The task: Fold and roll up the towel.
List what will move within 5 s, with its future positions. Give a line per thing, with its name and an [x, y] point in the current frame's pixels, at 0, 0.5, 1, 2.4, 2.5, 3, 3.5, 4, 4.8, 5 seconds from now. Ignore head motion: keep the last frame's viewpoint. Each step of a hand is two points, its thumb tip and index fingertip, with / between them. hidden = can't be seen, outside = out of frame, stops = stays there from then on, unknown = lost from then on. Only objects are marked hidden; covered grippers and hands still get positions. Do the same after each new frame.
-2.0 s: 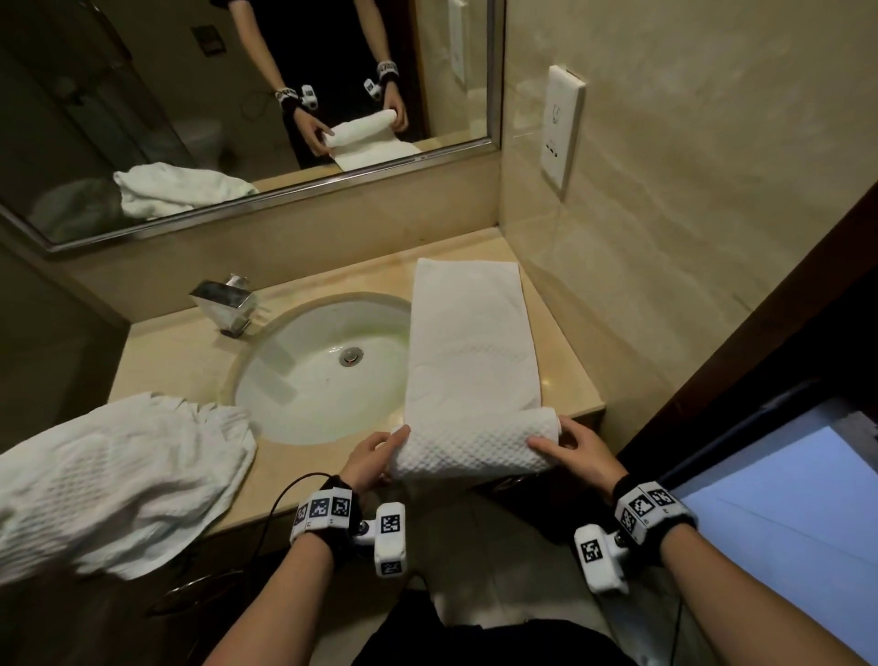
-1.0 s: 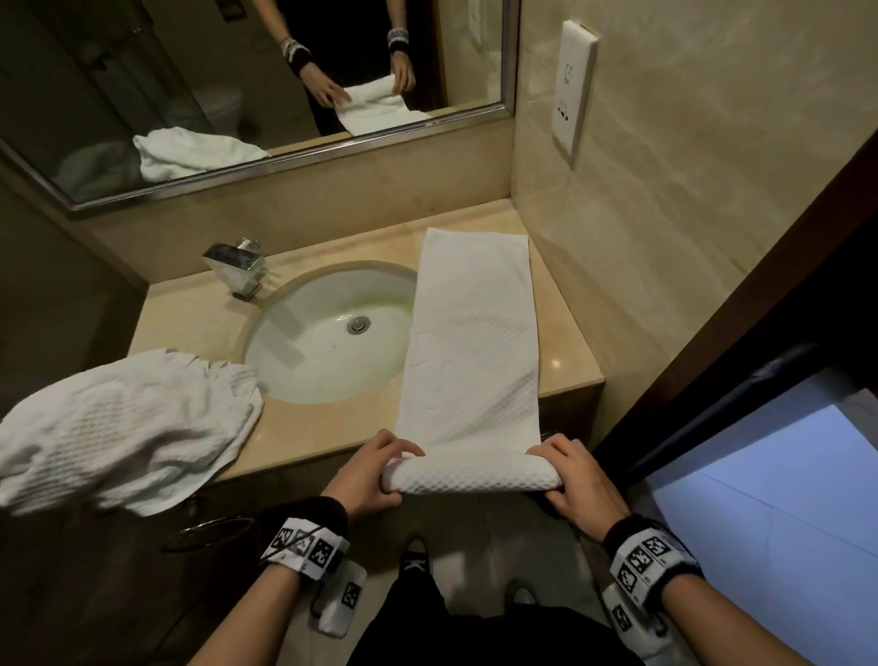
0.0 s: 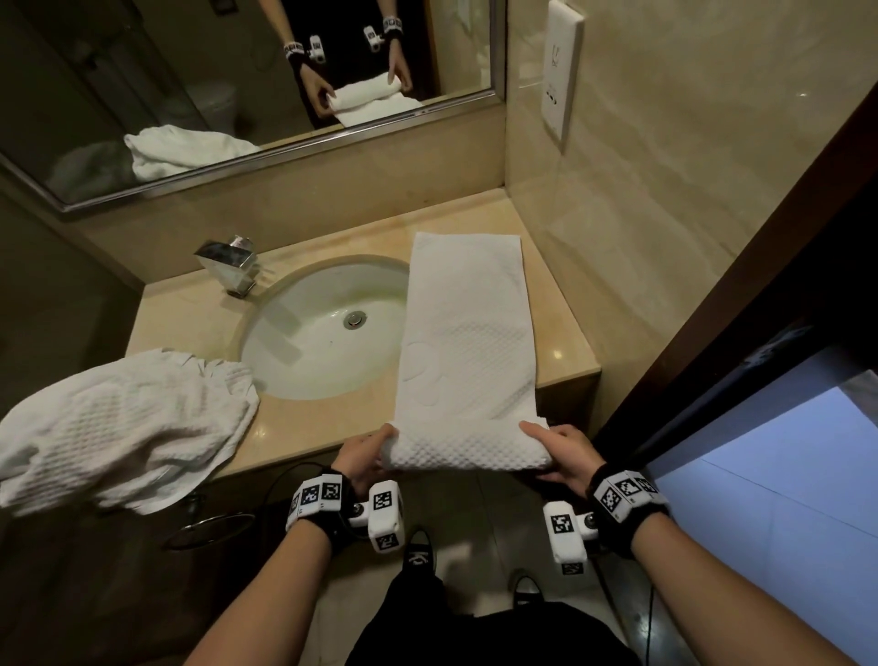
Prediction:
white textured towel: [466, 371] [466, 363] [466, 346] [465, 334] [465, 337] [472, 350] [469, 353] [464, 341] [467, 328] [473, 329]
left hand: [397, 436]/[395, 445] [412, 457]/[407, 417] [406, 376]/[395, 392] [415, 389]/[407, 356] [414, 406]/[407, 359] [414, 417]/[405, 380] [406, 363]/[392, 378] [421, 385]/[404, 348] [420, 346]/[411, 327] [424, 314]/[412, 316]
right hand: [521, 424]/[532, 430] [512, 457]/[516, 412] [520, 380]/[540, 394] [526, 402]/[528, 365] [525, 405]/[528, 369] [529, 404]/[535, 387] [523, 354]/[543, 373] [517, 386]/[511, 339] [517, 307]/[525, 337] [524, 312]/[542, 319]

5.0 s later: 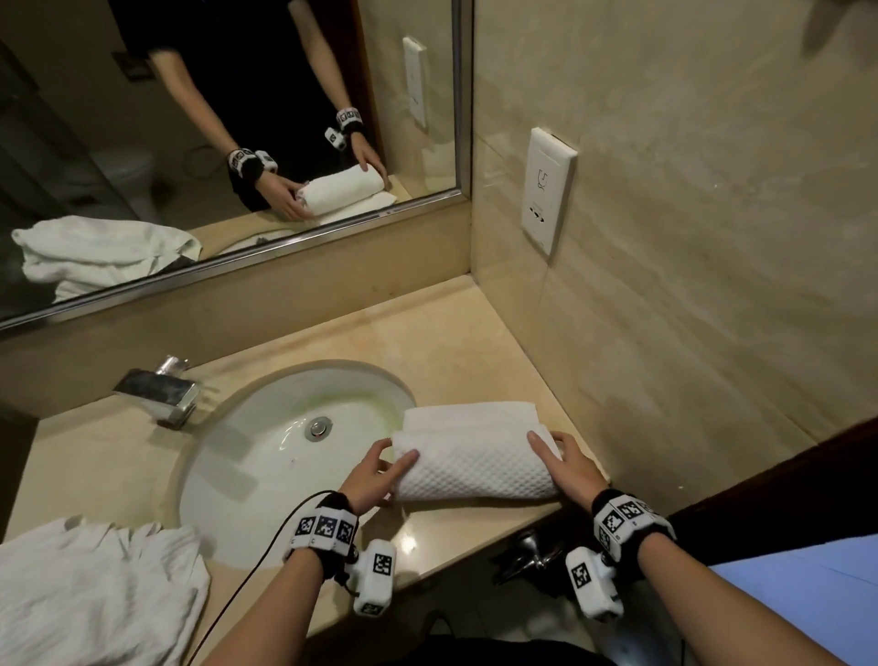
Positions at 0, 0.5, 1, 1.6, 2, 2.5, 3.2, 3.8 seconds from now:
white textured towel: [473, 457] [470, 445] [474, 436] [472, 430] [431, 420] [297, 424] [2, 457] [10, 395]
left hand: [420, 453]/[398, 443] [431, 432]/[397, 403] [422, 433]/[402, 410] [422, 408]/[409, 419] [374, 378]/[369, 408] [211, 407]/[215, 423] outside outside
right hand: [530, 435]/[543, 433] [521, 495]/[538, 433] [523, 432]/[537, 434] [518, 386]/[523, 432] [472, 383]/[483, 410] [351, 363]/[362, 377] [33, 390]/[88, 401] [55, 350]/[109, 359]

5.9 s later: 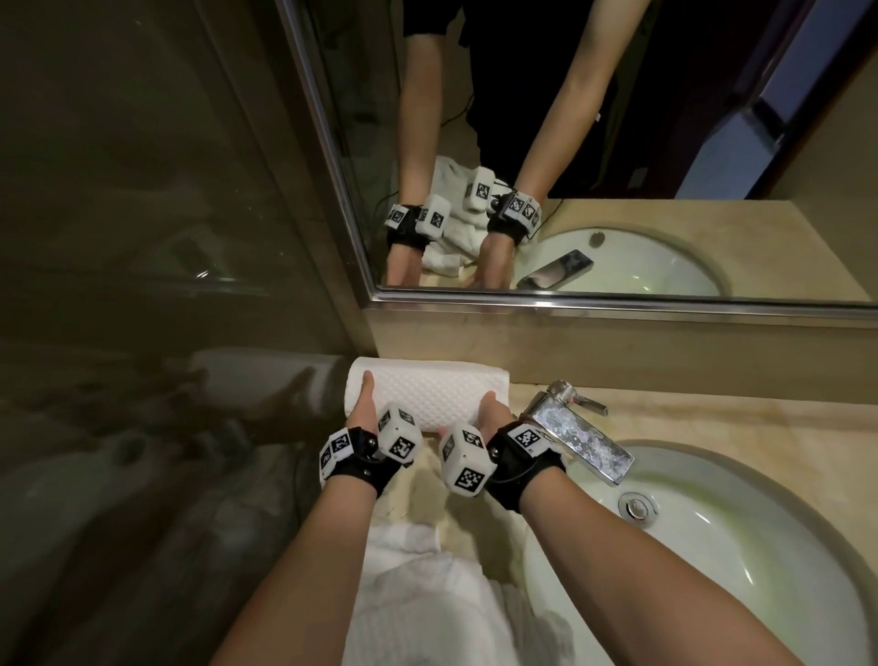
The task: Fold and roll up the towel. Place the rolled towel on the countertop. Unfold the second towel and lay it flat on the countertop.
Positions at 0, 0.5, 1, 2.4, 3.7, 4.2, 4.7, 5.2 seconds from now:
white textured towel: [427, 391] [427, 394] [428, 397] [398, 384] stops
white textured towel: [432, 614] [432, 614] [432, 614] [400, 662] outside outside outside outside

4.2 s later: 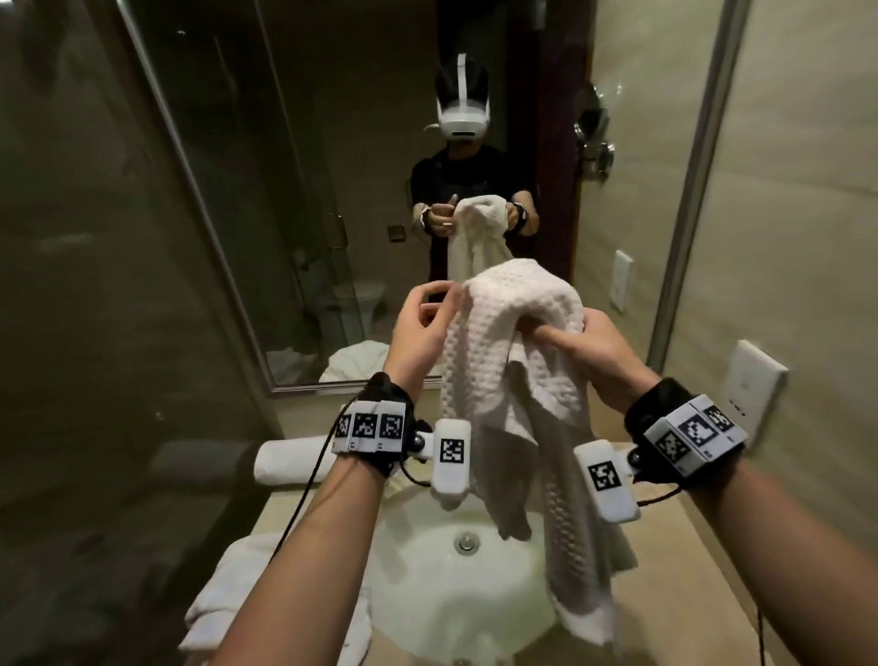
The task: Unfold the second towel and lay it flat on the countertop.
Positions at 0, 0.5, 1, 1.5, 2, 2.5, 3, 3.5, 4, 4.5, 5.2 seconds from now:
white textured towel: [525, 405] [605, 444] [605, 464] [591, 469] [576, 489] [591, 652] outside outside [584, 607] [553, 568] [565, 561]
left hand: [462, 287]/[456, 284] [570, 399]/[569, 383] [567, 312]/[566, 310] [486, 408]/[510, 393] [418, 416]/[440, 395] [327, 385]/[361, 372] outside/[120, 316] [389, 468]/[410, 455] [491, 427]/[485, 430] [468, 441]/[463, 444] [496, 463]/[497, 458]
right hand: [529, 329]/[527, 324] [615, 354]/[616, 346] [694, 338]/[689, 355] [712, 326]/[702, 330] [796, 352]/[778, 358] outside unknown

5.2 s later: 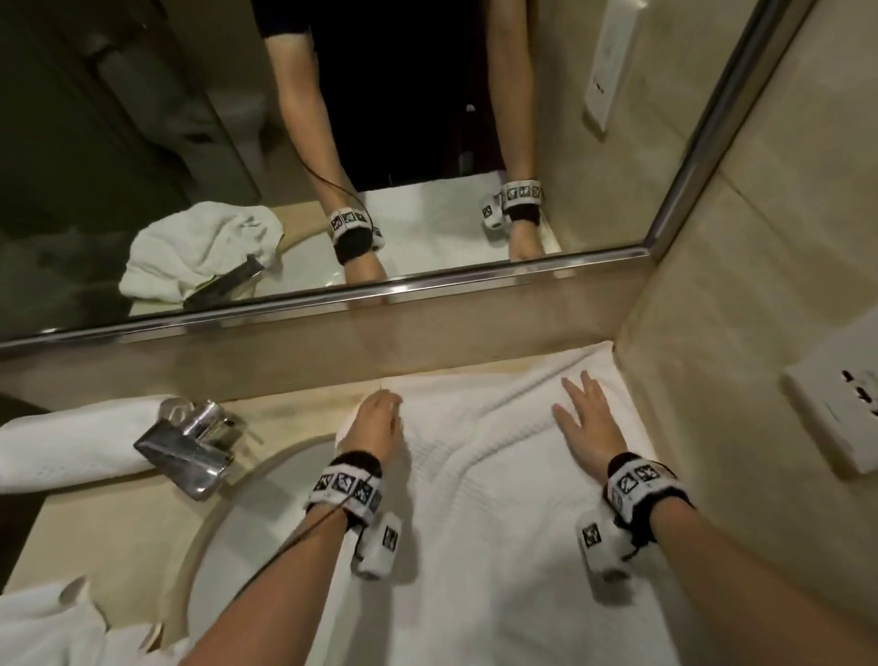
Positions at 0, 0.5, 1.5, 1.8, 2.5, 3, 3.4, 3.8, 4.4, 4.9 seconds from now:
white textured towel: [494, 522] [486, 519] [498, 525] [484, 525] [494, 597] [494, 597] [507, 601] [515, 591] [510, 585] [504, 621]
left hand: [393, 417]/[398, 403] [332, 428]/[335, 399] [387, 416]/[344, 405] [362, 413]/[341, 392] [343, 518]/[337, 514] outside outside outside outside outside
right hand: [558, 404]/[566, 377] [550, 413]/[564, 375] [555, 420]/[574, 386] [554, 413]/[572, 381] [568, 491]/[589, 461] outside outside outside outside outside

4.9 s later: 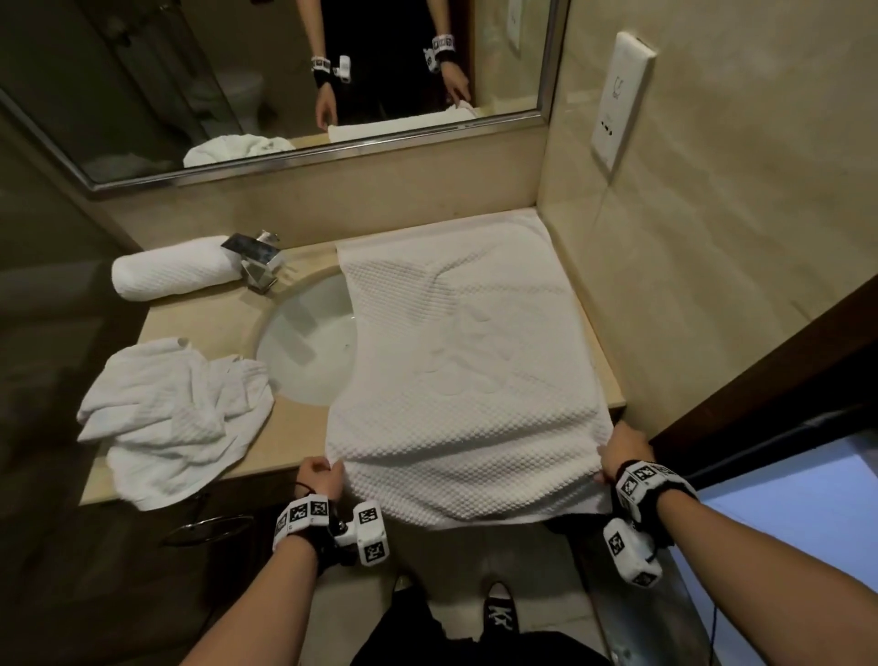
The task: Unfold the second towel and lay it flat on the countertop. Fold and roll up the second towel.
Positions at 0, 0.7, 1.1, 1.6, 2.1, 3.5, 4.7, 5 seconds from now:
white textured towel: [464, 368] [458, 360] [459, 359] [463, 359] [471, 352] [488, 328] [497, 318] [503, 310]
left hand: [341, 464]/[331, 468] [337, 462]/[333, 466] [332, 468]/[331, 479] [345, 472]/[331, 476] [374, 435]/[363, 430] [428, 327]/[424, 329] [424, 278]/[427, 283] [439, 264]/[434, 270]
right hand: [601, 454]/[613, 447] [590, 426]/[603, 425] [609, 433]/[621, 398] [575, 450]/[592, 448] [433, 443]/[443, 439] [485, 401]/[492, 392] [494, 315]/[494, 313] [471, 301]/[474, 296]

